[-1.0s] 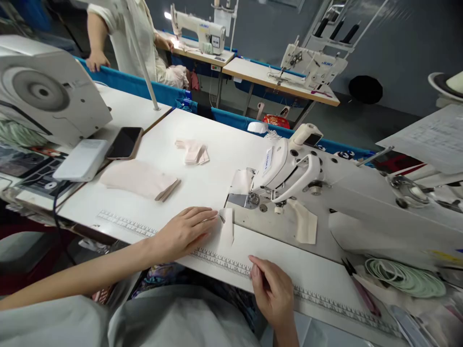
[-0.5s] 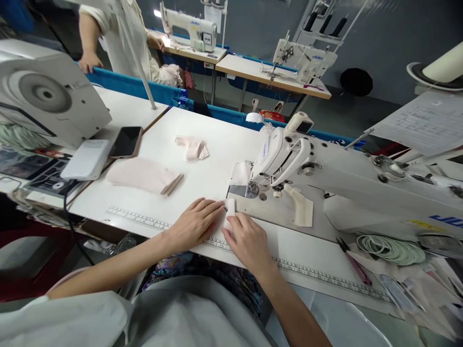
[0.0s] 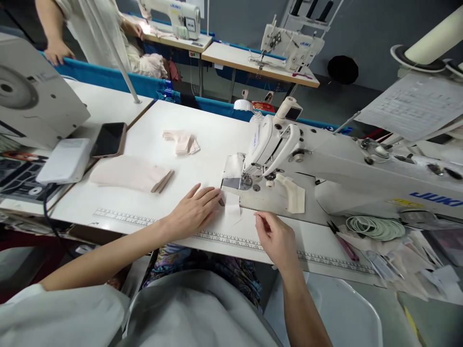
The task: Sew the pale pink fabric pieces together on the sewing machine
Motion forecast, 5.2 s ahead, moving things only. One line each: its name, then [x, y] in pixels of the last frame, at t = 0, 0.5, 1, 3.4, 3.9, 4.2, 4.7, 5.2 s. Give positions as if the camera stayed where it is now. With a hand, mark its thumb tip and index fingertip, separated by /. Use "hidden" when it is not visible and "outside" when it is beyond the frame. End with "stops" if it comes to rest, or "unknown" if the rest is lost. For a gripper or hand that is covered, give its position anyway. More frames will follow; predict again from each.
small sheer pale pink fabric piece: [231, 209] [231, 211] [230, 207] [180, 233] [212, 218] [222, 214] [232, 209] [237, 200]
left hand: [217, 211]/[224, 199] [220, 209]/[228, 196] [232, 254]/[242, 230] [111, 213]/[142, 230] [228, 226]/[231, 223] [241, 208]/[245, 205] [231, 196]/[239, 195] [233, 203]/[238, 191]
right hand: [258, 217]/[254, 218] [242, 230]/[233, 221] [246, 210]/[229, 194] unknown

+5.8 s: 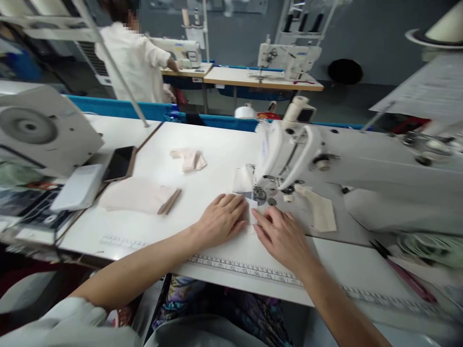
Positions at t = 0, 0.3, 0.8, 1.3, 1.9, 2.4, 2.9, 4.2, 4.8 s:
long sheer pale pink fabric panel: hidden hidden [147, 204] [197, 238] [198, 236] [190, 237] [163, 242] [185, 241] [191, 240]
left hand: [249, 222]/[249, 204] [188, 208]/[193, 210] [157, 197]/[156, 202] [197, 249]/[206, 236] [212, 287]/[215, 251] [200, 284]/[206, 251] [159, 277]/[161, 247] [207, 287]/[218, 259] [206, 285]/[211, 257]
right hand: [259, 224]/[254, 212] [267, 228]/[260, 217] [265, 227]/[256, 218] [267, 228]/[258, 218] [247, 245]/[230, 233] [225, 240]/[206, 228] [186, 236]/[167, 223] [242, 239]/[221, 230] [244, 241]/[226, 237]

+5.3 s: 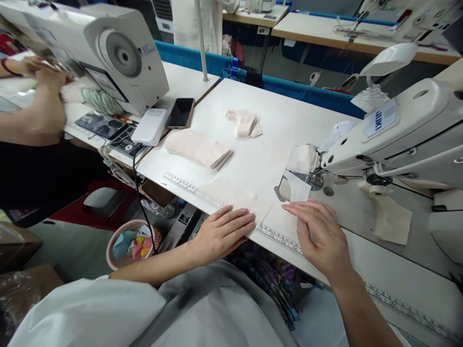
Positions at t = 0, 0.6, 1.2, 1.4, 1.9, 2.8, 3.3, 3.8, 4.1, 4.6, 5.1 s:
long sheer pale pink fabric panel: [237, 198] [233, 204] [268, 201] [280, 188] [289, 191] [292, 190] [290, 192] [285, 192] [283, 187] [292, 189] [288, 183]
left hand: [246, 236]/[257, 224] [241, 236]/[250, 236] [292, 189]/[284, 194] [305, 182]/[301, 185] [306, 180]/[304, 184] [306, 180]/[302, 184] [305, 180]/[301, 184] [307, 180]/[301, 182] [302, 180]/[292, 173] [292, 187]/[289, 182] [299, 202]/[297, 205]
right hand: [300, 219]/[284, 208] [293, 242]/[276, 237] [296, 227]/[280, 214] [306, 215]/[292, 203] [303, 211]/[291, 203] [309, 210]/[298, 205] [323, 206]/[312, 198] [311, 200]/[308, 191] [312, 200]/[308, 188] [316, 201]/[306, 188] [322, 205]/[306, 189]

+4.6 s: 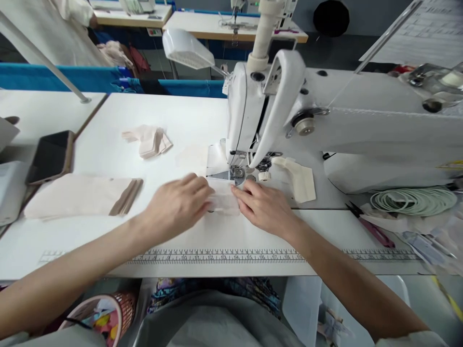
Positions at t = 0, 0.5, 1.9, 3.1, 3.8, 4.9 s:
left hand: [209, 198]/[208, 192] [222, 210]/[223, 212] [225, 228]/[228, 223] [217, 213]/[216, 212] [215, 206]/[216, 202] [276, 248]/[276, 226]
right hand: [240, 198]/[231, 188] [247, 198]/[231, 188] [247, 198]/[233, 188] [247, 198]/[232, 188] [248, 198]/[232, 188] [307, 197]/[305, 187]

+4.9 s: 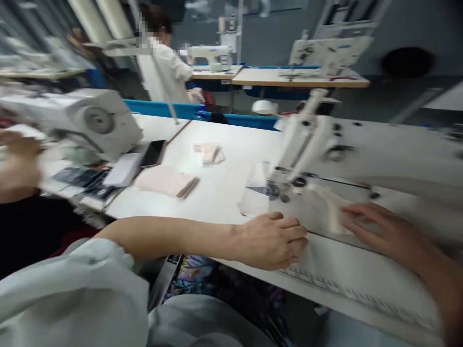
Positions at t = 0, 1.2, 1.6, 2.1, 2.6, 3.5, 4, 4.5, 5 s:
curved sheer pale pink fabric piece: hidden [357, 216] [451, 245] [322, 286] [253, 241] [286, 260] [289, 259] [254, 248] [236, 244]
left hand: [302, 261]/[305, 244] [348, 228]/[346, 222] [353, 226]/[352, 220] [339, 291]/[312, 275] [259, 233]/[253, 233] [277, 303]/[290, 284] [269, 306]/[283, 285] [237, 292]/[257, 277] [225, 277]/[238, 254]
right hand: [346, 228]/[345, 219] [372, 209]/[361, 208] outside/[441, 243] [369, 325]/[356, 327] [269, 257]/[255, 255] [297, 260]/[281, 240] [301, 257]/[286, 239] [266, 271]/[259, 252] [249, 264]/[243, 247]

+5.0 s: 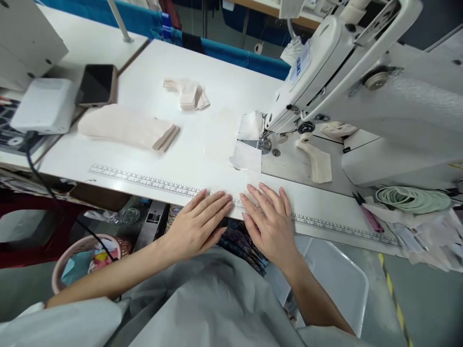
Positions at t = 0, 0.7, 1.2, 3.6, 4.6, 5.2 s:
curved sheer pale pink fabric piece: [233, 196] [237, 193] [238, 193] [232, 215] [255, 158] [253, 159]
left hand: [223, 226]/[238, 203] [226, 222]/[236, 200] [223, 219]/[234, 200] [239, 191]/[230, 197] [255, 143]/[249, 146] [253, 144]/[249, 147]
right hand: [246, 211]/[239, 197] [247, 208]/[242, 193] [249, 210]/[243, 196] [244, 208]/[229, 212] [273, 156]/[262, 171] [267, 160]/[260, 169]

